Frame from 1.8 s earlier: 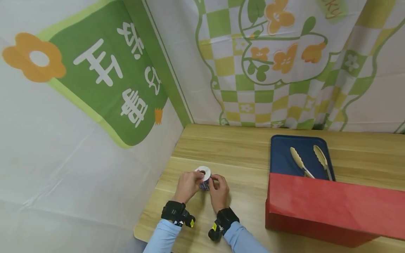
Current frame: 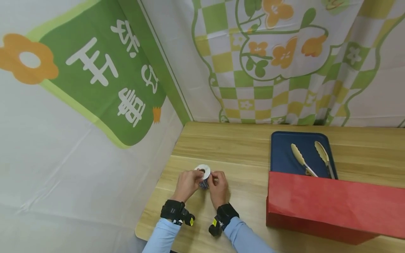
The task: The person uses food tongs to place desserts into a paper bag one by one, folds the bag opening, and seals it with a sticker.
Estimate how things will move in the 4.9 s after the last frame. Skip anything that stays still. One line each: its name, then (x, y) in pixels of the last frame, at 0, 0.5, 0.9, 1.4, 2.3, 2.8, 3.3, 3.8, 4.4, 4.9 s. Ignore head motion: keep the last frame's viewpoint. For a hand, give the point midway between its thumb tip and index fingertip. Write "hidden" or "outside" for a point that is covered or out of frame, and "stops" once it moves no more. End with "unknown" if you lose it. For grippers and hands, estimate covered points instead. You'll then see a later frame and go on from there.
small blue sticker: hidden hidden hidden hidden (214, 175) (222, 182) (223, 184) (219, 184) (213, 189) (278, 237)
left hand: (198, 176) (198, 175) (198, 175) (198, 176) (198, 176) (198, 177) (213, 184) (212, 187) (205, 185) (234, 169)
right hand: (205, 174) (206, 174) (205, 174) (205, 175) (210, 176) (223, 179) (223, 183) (222, 180) (210, 187) (266, 225)

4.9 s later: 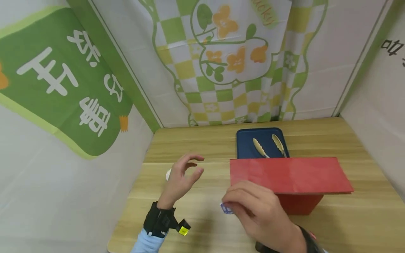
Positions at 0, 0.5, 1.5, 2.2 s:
small blue sticker: (227, 208) (288, 194) (277, 183) (278, 181)
red paper bag: (288, 182) (286, 184) (282, 188) (282, 188)
left hand: (199, 163) (255, 167) stops
right hand: (217, 201) (278, 180) (271, 172) (276, 173)

